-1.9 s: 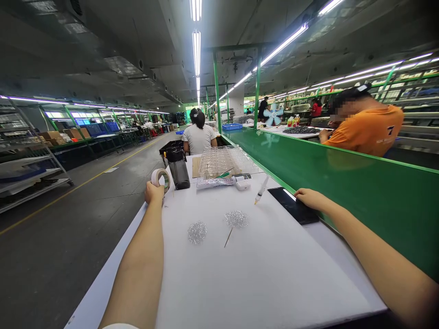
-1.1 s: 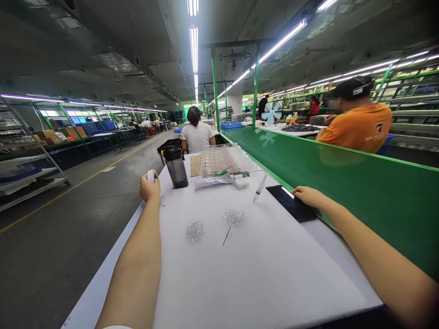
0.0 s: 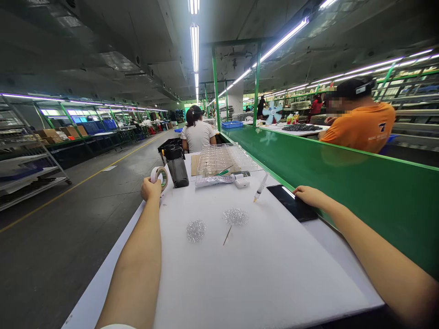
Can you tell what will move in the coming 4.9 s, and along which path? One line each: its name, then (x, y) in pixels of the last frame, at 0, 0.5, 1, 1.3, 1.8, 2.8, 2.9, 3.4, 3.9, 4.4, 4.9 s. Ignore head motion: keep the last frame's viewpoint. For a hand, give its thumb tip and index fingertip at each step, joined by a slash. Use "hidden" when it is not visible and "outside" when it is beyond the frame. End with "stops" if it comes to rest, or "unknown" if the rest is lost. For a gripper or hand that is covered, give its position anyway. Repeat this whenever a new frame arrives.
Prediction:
left hand: (157, 182)/(155, 180) (157, 181)/(151, 176) (159, 181)/(153, 176) (160, 183)/(156, 178) (159, 180)/(154, 175) (159, 182)/(150, 174) (158, 182)/(150, 174) (152, 179)/(147, 174) (154, 183)/(142, 176) (152, 182)/(146, 174) (156, 187)/(142, 179)

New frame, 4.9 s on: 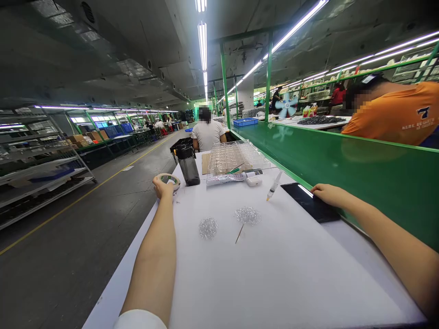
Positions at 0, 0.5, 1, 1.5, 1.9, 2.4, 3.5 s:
left hand: (169, 185)/(156, 178) (169, 180)/(165, 175) (172, 185)/(169, 180) (173, 185)/(170, 181) (173, 185)/(170, 182) (172, 185)/(170, 181) (172, 182)/(169, 178)

